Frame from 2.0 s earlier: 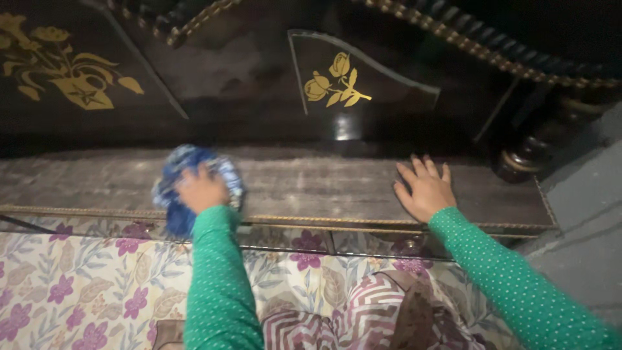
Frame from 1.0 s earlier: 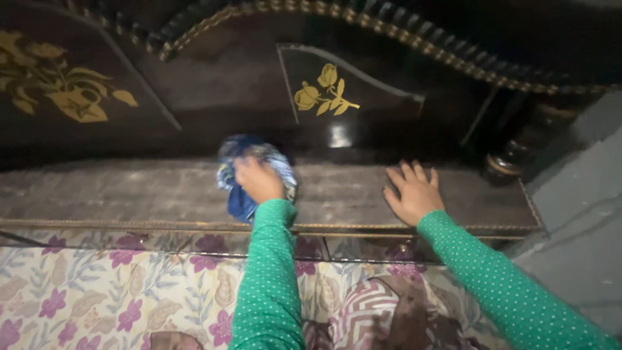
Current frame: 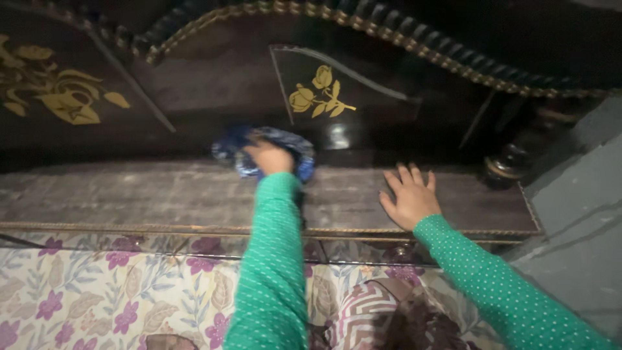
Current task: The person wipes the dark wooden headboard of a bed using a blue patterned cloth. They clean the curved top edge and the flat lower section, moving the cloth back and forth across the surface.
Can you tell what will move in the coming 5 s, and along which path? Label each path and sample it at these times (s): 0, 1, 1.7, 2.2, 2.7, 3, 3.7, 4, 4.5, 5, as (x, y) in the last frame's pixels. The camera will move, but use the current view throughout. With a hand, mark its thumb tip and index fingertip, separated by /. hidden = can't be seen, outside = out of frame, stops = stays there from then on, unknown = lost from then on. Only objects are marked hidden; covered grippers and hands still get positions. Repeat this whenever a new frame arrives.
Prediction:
blue patterned cloth: (269, 155) (290, 156) (272, 158) (366, 163) (309, 158) (296, 158) (383, 155) (384, 156) (275, 158) (328, 161)
left hand: (273, 148)/(246, 134) (298, 148)/(267, 135) (278, 153)/(256, 135) (383, 165)/(384, 155) (319, 166)/(326, 154) (303, 163)/(306, 142) (405, 164)/(405, 154) (393, 168)/(398, 163) (283, 168)/(281, 159) (353, 166)/(355, 165)

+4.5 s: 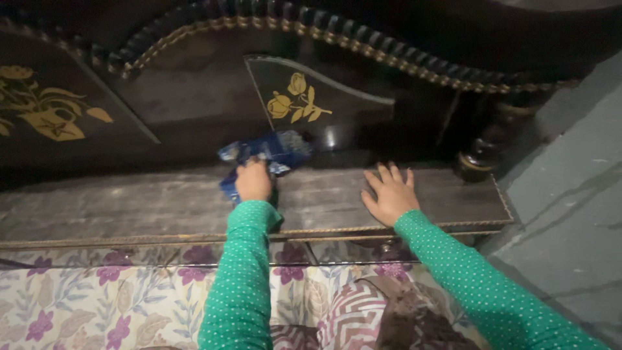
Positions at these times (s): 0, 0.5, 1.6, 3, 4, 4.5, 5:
blue patterned cloth: (259, 164) (310, 165) (279, 183) (355, 198) (338, 203) (411, 179) (310, 187)
left hand: (267, 174)/(265, 165) (335, 168)/(337, 167) (304, 184)/(303, 183) (296, 197)/(292, 181) (302, 204)/(291, 182) stops
right hand: (364, 194)/(369, 171) (364, 194)/(369, 172) (365, 191)/(374, 167) (330, 202)/(343, 167) (323, 203)/(321, 179) (404, 168)/(413, 151) (301, 184)/(294, 163)

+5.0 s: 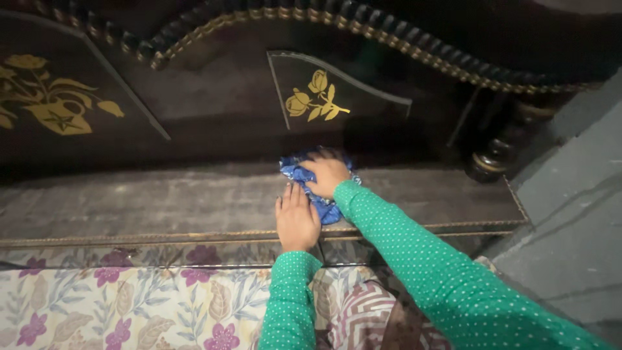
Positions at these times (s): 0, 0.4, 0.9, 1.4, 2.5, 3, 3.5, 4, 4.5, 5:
blue patterned cloth: (319, 187) (395, 176) (345, 188) (434, 197) (452, 203) (439, 207) (398, 189) (366, 202) (403, 183) (420, 185)
right hand: (310, 183)/(303, 162) (388, 165)/(398, 148) (333, 188)/(336, 165) (423, 194)/(429, 167) (446, 202)/(454, 176) (418, 211)/(436, 187) (386, 180)/(392, 159) (349, 203)/(353, 176) (392, 174)/(401, 157) (408, 179)/(428, 144)

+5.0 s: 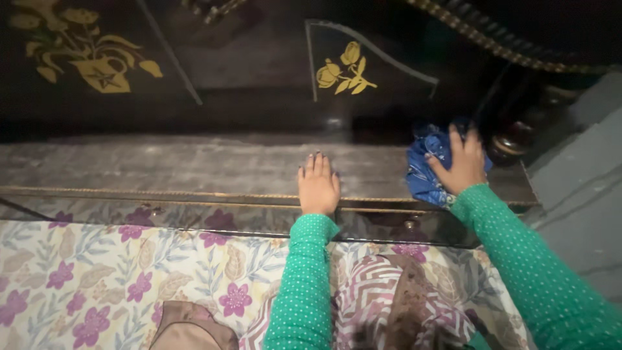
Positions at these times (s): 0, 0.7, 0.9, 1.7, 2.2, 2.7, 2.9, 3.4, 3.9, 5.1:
blue patterned cloth: (442, 166) (330, 161) (263, 158) (414, 158) (257, 164) (412, 156) (393, 156) (291, 169) (383, 159) (384, 168)
left hand: (335, 175)/(324, 156) (313, 190)/(296, 167) (260, 193)/(234, 172) (266, 225)/(238, 177) (268, 229)/(238, 176) (266, 230)/(236, 176) (266, 227)/(236, 176) (254, 209)/(238, 177) (247, 201)/(243, 174) (242, 212)/(245, 176)
right hand: (430, 159)/(453, 127) (307, 163)/(321, 139) (245, 174)/(245, 147) (384, 159)/(409, 138) (250, 182)/(241, 157) (394, 160)/(409, 137) (365, 157)/(389, 138) (285, 183)/(286, 156) (360, 166)/(374, 140) (376, 178)/(381, 151)

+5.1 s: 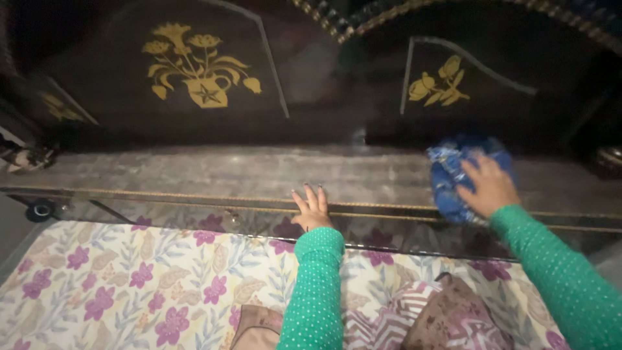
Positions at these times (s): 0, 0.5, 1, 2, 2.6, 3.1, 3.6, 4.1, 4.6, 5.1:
blue patterned cloth: (468, 180) (400, 178) (467, 168) (414, 175) (453, 165) (420, 172) (502, 165) (435, 172) (518, 170) (410, 166)
left hand: (317, 221)/(320, 186) (350, 223)/(320, 188) (352, 217)/(320, 188) (349, 227)/(319, 187) (346, 224)/(316, 186) (344, 227)/(316, 185) stops
right hand: (459, 191)/(464, 163) (381, 187)/(386, 160) (455, 173)/(464, 150) (405, 180)/(411, 152) (420, 169)/(443, 146) (412, 179)/(417, 150) (463, 168)/(485, 146) (413, 181)/(423, 152) (489, 174)/(509, 150) (387, 177)/(393, 150)

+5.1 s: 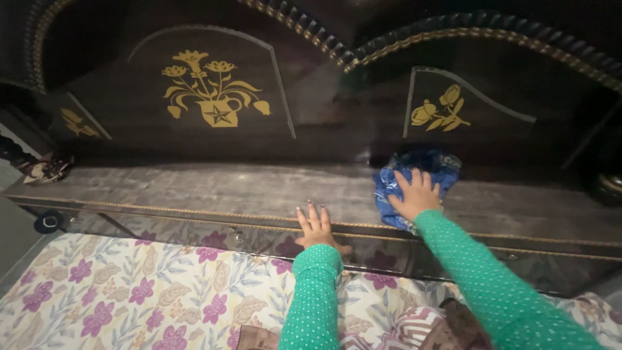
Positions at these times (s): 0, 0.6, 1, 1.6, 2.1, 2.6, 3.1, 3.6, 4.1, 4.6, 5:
blue patterned cloth: (415, 190) (523, 198) (402, 196) (537, 196) (372, 192) (482, 200) (416, 193) (436, 206) (464, 186) (350, 196) (528, 198)
right hand: (391, 200)/(398, 173) (488, 197)/(511, 177) (380, 200)/(390, 174) (505, 197)/(530, 174) (353, 200)/(357, 173) (481, 212)/(482, 183) (392, 201)/(403, 176) (436, 220)/(436, 189) (427, 185)/(453, 171) (353, 218)/(341, 192) (508, 203)/(526, 177)

